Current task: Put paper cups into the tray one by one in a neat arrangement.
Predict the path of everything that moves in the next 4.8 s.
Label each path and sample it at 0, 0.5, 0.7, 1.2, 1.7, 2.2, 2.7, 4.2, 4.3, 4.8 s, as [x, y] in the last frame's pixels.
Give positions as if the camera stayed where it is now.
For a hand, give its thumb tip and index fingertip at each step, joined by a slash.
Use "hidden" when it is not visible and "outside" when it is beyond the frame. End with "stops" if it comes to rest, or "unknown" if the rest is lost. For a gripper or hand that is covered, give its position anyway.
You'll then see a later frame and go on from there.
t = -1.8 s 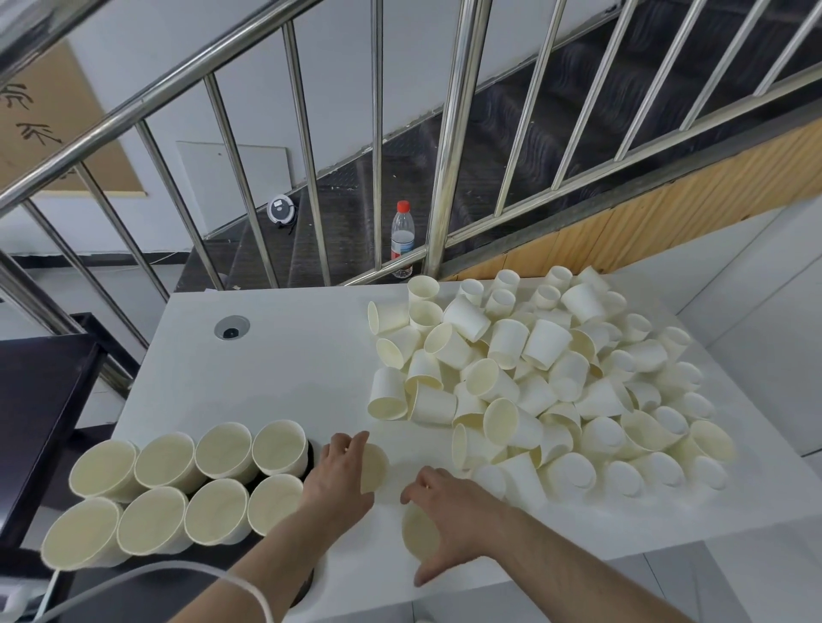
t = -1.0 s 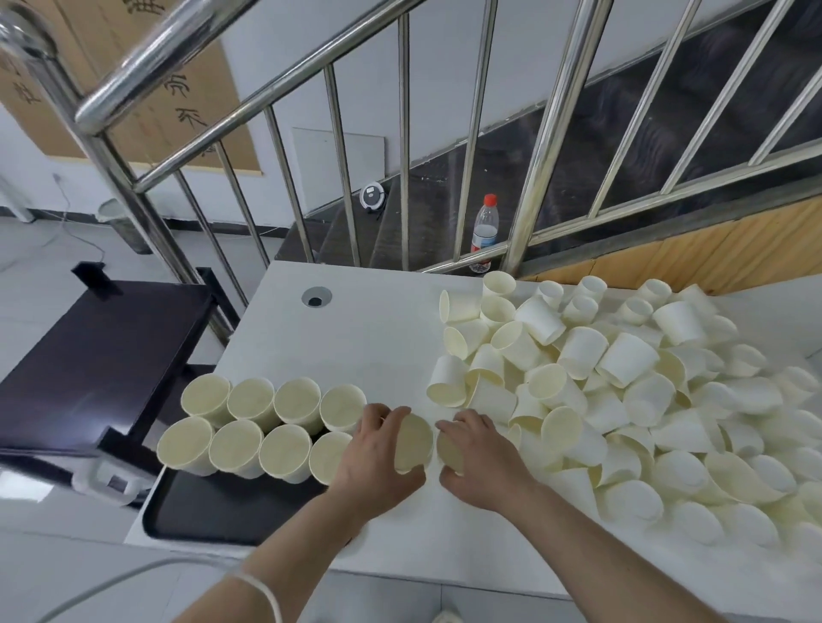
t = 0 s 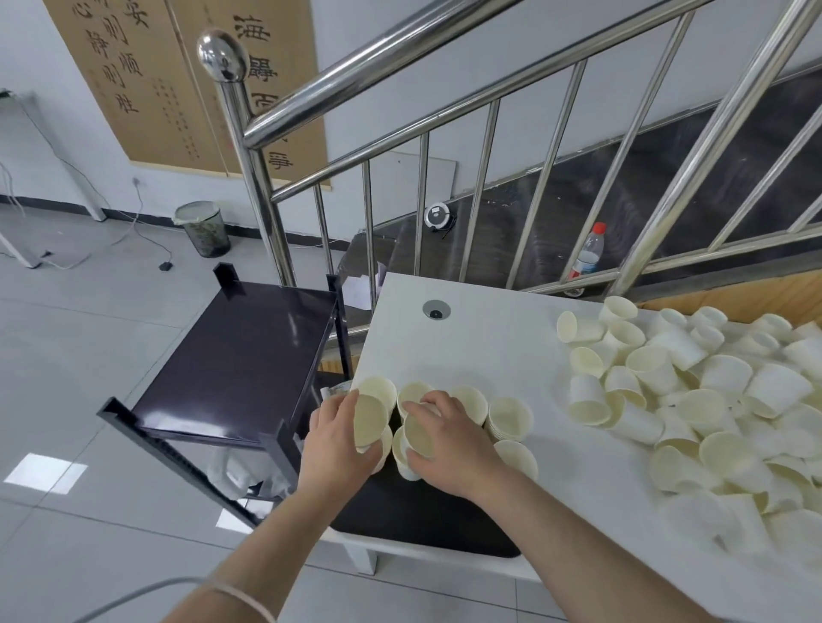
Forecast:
white paper cup: [363, 421] [371, 437] stops
white paper cup: [421, 433] [411, 444] stops
white paper cup: [587, 398] [587, 398] [587, 398] [587, 398] [587, 398] [587, 398] [578, 392] [527, 379] stops
white paper cup: [592, 360] [592, 360] [592, 360] [592, 360] [592, 360] [592, 360] [592, 360] [580, 355] [577, 365] [573, 372]
left hand: [378, 438]/[361, 385] [382, 450]/[366, 398] [380, 450]/[366, 405] [403, 430]/[392, 392] [546, 425]/[538, 386] [600, 409]/[587, 374] [570, 373]/[562, 345] [540, 378]/[534, 342] [542, 380]/[535, 342] [549, 384]/[543, 345]
right hand: [409, 442]/[403, 395] [404, 458]/[398, 408] [412, 457]/[401, 418] [432, 450]/[423, 409] [594, 439]/[582, 397] [635, 413]/[628, 386] [594, 387]/[592, 382] [602, 346]/[609, 349] [598, 355]/[597, 360] [574, 376]/[569, 348]

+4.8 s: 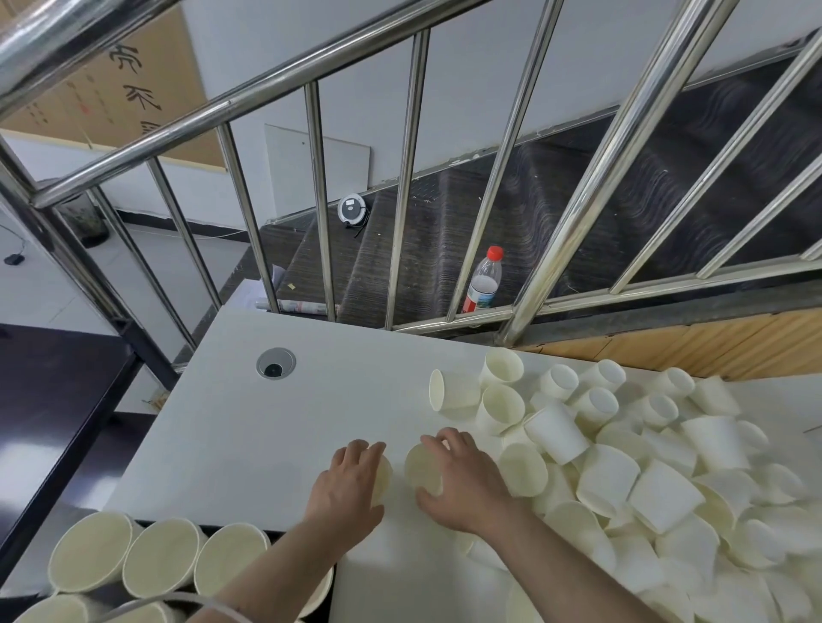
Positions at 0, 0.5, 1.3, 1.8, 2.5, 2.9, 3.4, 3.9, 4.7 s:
white paper cup: [374, 478] [378, 475] [314, 580] [122, 565] [104, 538] [114, 539] [91, 543] stops
white paper cup: [425, 468] [425, 468] [398, 563] [253, 553] [162, 547] stops
left hand: [383, 497]/[384, 435] [383, 493]/[387, 433] [339, 618]/[315, 526] [134, 599]/[101, 515] [100, 569]/[103, 482] [104, 567]/[110, 500] [139, 551]/[139, 478] [355, 580]/[355, 504] [391, 447]/[390, 397]
right hand: [416, 486]/[422, 435] [425, 491]/[418, 433] [387, 614]/[392, 521] [227, 608]/[241, 507] [130, 591]/[152, 502] [134, 587]/[176, 510] [166, 575]/[197, 497] [404, 584]/[416, 514] [443, 416]/[459, 390]

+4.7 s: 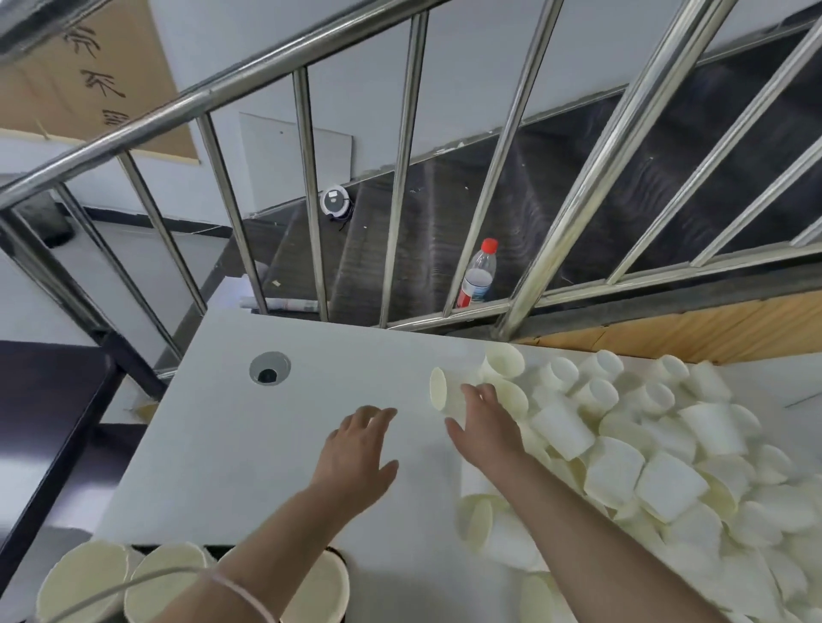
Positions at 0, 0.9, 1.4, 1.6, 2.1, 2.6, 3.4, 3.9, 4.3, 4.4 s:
white paper cup: [452, 390] [397, 434] [383, 441] [384, 442] [385, 443] [389, 444] [397, 451] [370, 535] [284, 605] [256, 598]
white paper cup: [510, 399] [510, 399] [496, 404] [498, 398] [491, 407] [477, 413] [463, 430] [459, 523] [398, 591] [373, 592]
left hand: [398, 451]/[394, 399] [404, 451]/[385, 382] [390, 456]/[380, 399] [391, 456]/[382, 401] [391, 456]/[384, 402] [395, 459]/[387, 402] [402, 472]/[394, 410] [383, 585]/[362, 489] outside/[267, 564] outside/[237, 554]
right hand: [448, 415]/[462, 388] [408, 419]/[399, 420] [475, 404]/[487, 373] [482, 410]/[498, 380] [470, 414]/[485, 381] [466, 420]/[473, 382] [458, 449]/[461, 399] [452, 571]/[450, 492] outside/[377, 565] outside/[349, 565]

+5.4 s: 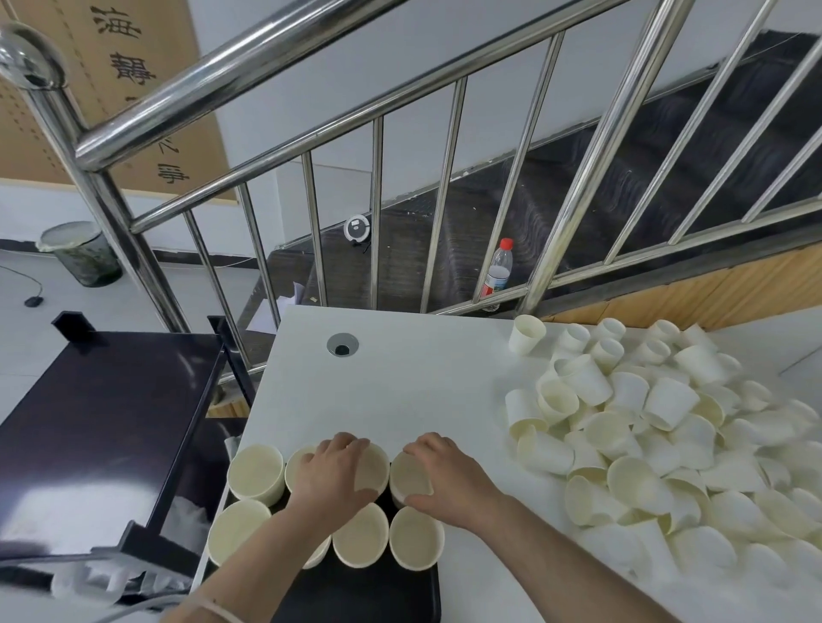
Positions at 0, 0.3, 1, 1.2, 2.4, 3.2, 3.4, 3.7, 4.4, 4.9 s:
white paper cup: [556, 398] [556, 398] [556, 398] [556, 398] [553, 370] [470, 379] [464, 381] [462, 381] [486, 385] [480, 461]
white paper cup: [527, 334] [527, 334] [527, 334] [527, 334] [527, 334] [527, 334] [525, 334] [521, 336] [524, 354] [538, 430]
left hand: [378, 480]/[371, 429] [381, 480]/[373, 427] [529, 481]/[515, 428] [549, 468]/[536, 417] [545, 379]/[518, 353] [491, 379]/[468, 344] [484, 379]/[462, 344] [478, 377]/[459, 343] [504, 387]/[487, 347] [511, 478]/[487, 421]
right hand: [405, 491]/[403, 441] [406, 493]/[404, 440] [566, 480]/[564, 425] [595, 461]/[593, 411] [552, 382]/[563, 333] [534, 366]/[538, 332] [526, 352]/[523, 320] [520, 345]/[514, 318] [529, 360]/[522, 323] [546, 451]/[530, 399]

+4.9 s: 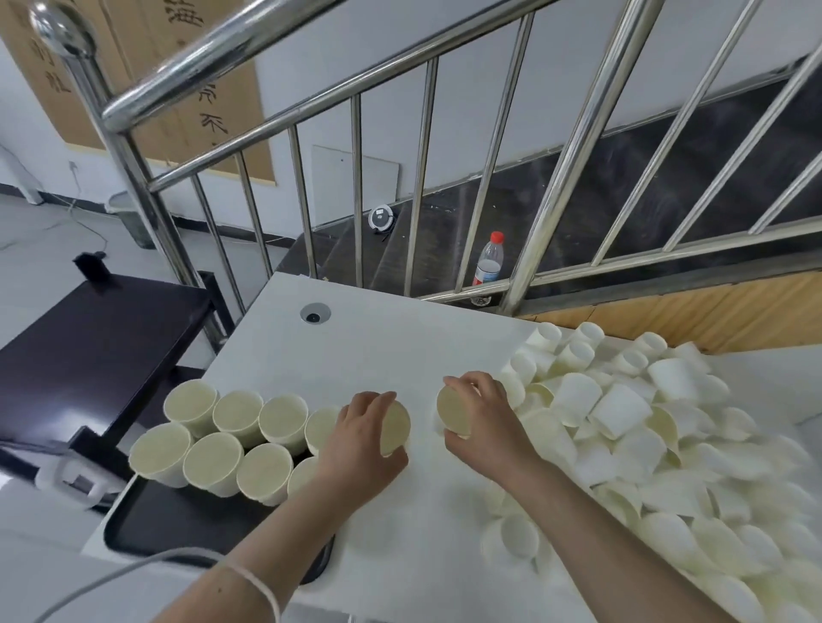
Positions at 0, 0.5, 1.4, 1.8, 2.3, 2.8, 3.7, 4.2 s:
white paper cup: [389, 428] [272, 442] [175, 446] [183, 450] [166, 448] stops
white paper cup: [453, 409] [339, 440] [200, 456] [211, 460] stops
left hand: [401, 442]/[392, 386] [271, 466]/[264, 403] [153, 462]/[160, 402] [158, 463]/[166, 414] [222, 431]/[227, 383] [417, 455]/[418, 404] [459, 401]/[457, 380] [449, 373]/[451, 378]
right hand: [448, 426]/[445, 375] [326, 462]/[327, 401] [178, 473]/[187, 415] [196, 477]/[205, 427] [259, 456]/[265, 401] [468, 474]/[474, 419] [509, 412]/[507, 378] [509, 401]/[506, 368]

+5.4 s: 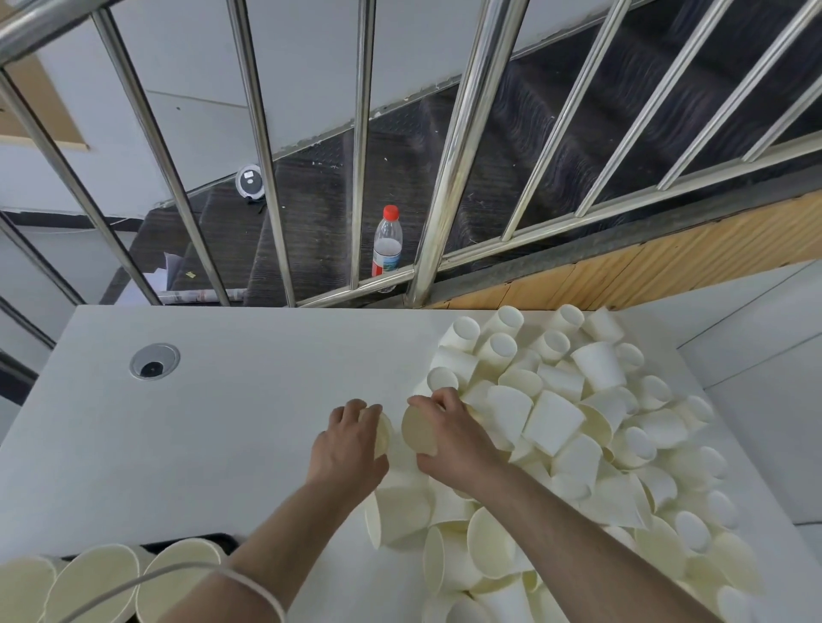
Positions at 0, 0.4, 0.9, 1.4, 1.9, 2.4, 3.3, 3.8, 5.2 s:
white paper cup: [374, 435] [363, 451] [305, 594] outside outside outside outside stops
white paper cup: [421, 428] [409, 444] [372, 580] outside outside outside outside outside hidden
white paper cup: [397, 513] [397, 513] [397, 513] [397, 513] [397, 513] [397, 513] [398, 516] [399, 518] [368, 459]
left hand: [382, 446]/[379, 397] [367, 477]/[364, 415] outside/[301, 567] outside outside outside outside/[252, 597] [365, 610]/[360, 536] [362, 481]/[357, 414]
right hand: [421, 450]/[409, 395] [408, 473]/[397, 405] outside/[350, 535] outside/[145, 620] outside outside outside/[317, 582] [425, 603]/[414, 527] [372, 485]/[365, 429]

